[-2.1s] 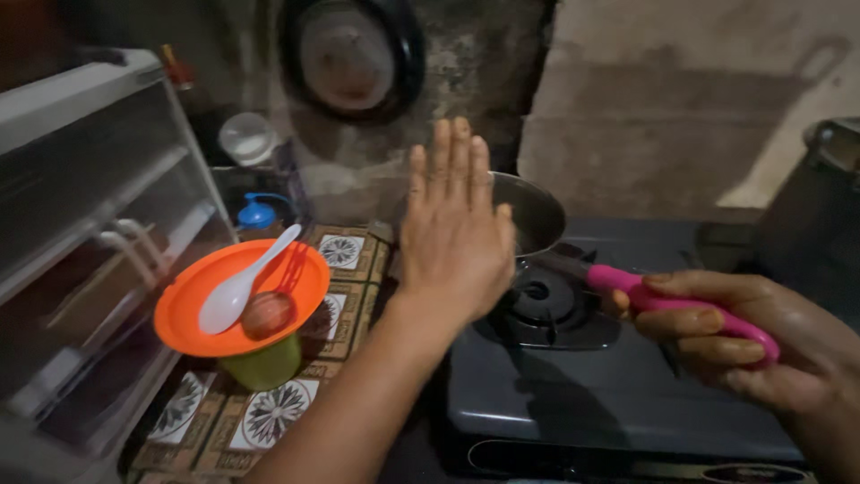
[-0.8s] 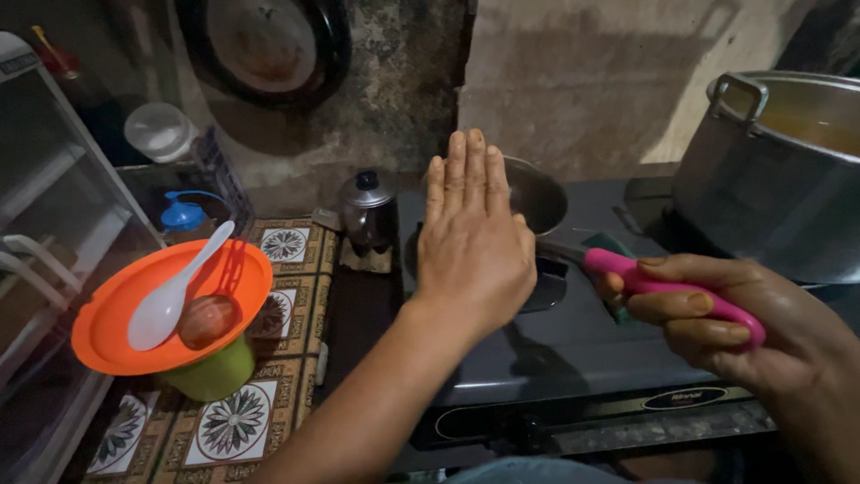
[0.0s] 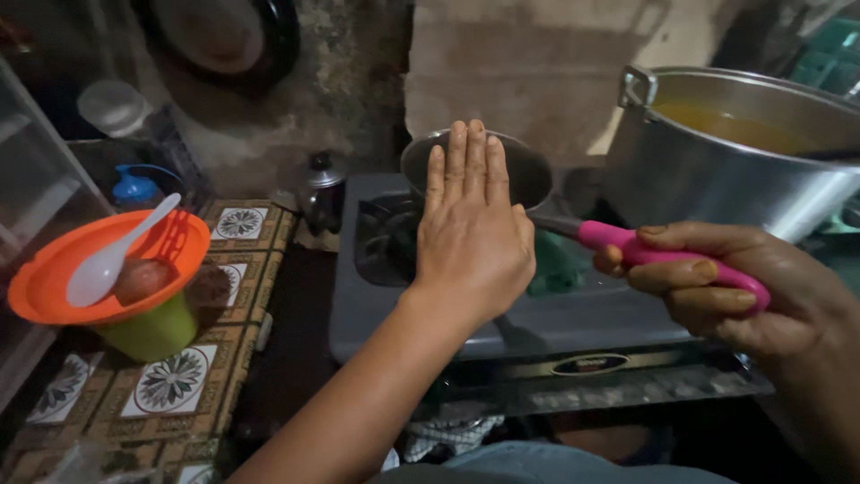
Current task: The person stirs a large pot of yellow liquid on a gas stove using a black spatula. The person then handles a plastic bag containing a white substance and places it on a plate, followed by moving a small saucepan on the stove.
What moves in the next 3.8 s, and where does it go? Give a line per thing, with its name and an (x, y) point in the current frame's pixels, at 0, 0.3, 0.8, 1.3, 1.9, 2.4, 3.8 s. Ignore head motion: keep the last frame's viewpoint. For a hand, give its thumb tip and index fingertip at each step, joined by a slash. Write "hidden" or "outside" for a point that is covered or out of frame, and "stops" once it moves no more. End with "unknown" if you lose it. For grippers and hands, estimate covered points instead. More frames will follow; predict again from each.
small steel saucepan with pink handle: (517, 181) (559, 207) (639, 272) (665, 323) (632, 404) (578, 455) (635, 399)
left hand: (522, 209)/(485, 133) (568, 233)/(532, 155) (625, 285)/(584, 206) (647, 329)/(608, 245) (617, 374)/(585, 301) (608, 392)/(579, 329) (620, 421)/(602, 370)
right hand: (656, 234)/(623, 255) (715, 263)/(677, 282) (850, 373)/(806, 388) outside/(833, 462) outside outside (779, 466)/(745, 466)

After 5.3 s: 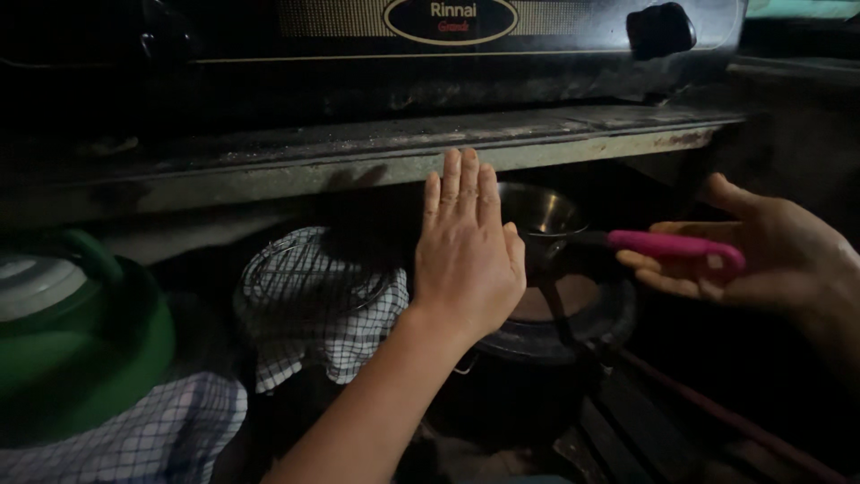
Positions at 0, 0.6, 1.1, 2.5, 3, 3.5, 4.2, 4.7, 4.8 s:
small steel saucepan with pink handle: (535, 226) (534, 226) (527, 220) (536, 199) (539, 185) (528, 181) (511, 182) (504, 182) (503, 181)
round brown clay dish: (544, 296) (544, 296) (544, 296) (544, 296) (544, 296) (524, 285) (523, 292) (525, 299) (528, 301)
left hand: (514, 226)/(480, 164) (504, 235)/(470, 174) (502, 240)/(467, 180) (538, 211)/(540, 219) (531, 199)/(528, 205) (512, 192)/(510, 197) (498, 192)/(495, 197) (493, 194)/(486, 199) (491, 193)/(484, 198)
right hand: (720, 187)/(663, 240) (659, 236)/(640, 242) (654, 218)/(658, 214) (585, 251)/(574, 249) (541, 272)/(534, 263) (508, 316)/(529, 291) (494, 296)/(503, 265) (496, 294)/(511, 247) (501, 294)/(510, 249)

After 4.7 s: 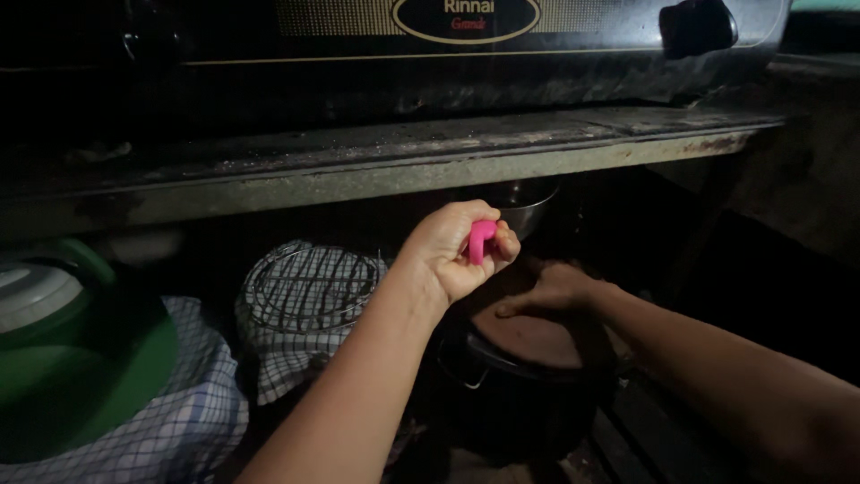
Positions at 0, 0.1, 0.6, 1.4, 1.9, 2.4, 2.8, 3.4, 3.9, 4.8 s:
small steel saucepan with pink handle: (511, 204) (509, 203) (504, 207) (509, 204) (506, 217) (532, 225) (527, 249) (523, 257) stops
round brown clay dish: (535, 325) (538, 328) (602, 313) (641, 302) (560, 282) (552, 301) (535, 304) stops
left hand: (497, 213)/(490, 218) (496, 212)/(488, 217) (493, 215)/(485, 221) (502, 218)/(495, 226) (506, 233)/(503, 239) (530, 243)/(527, 250) (514, 255)/(509, 259) (446, 239)/(464, 261) (369, 207)/(370, 243) (544, 249)/(507, 160)
right hand: (502, 315)/(516, 264) (507, 315)/(514, 267) (592, 277)/(591, 248) (729, 256)/(684, 246) (626, 262)/(603, 259) (619, 277)/(610, 289) (653, 239)/(643, 255) (689, 189)/(615, 191) (644, 169)/(589, 170) (559, 240)/(592, 155)

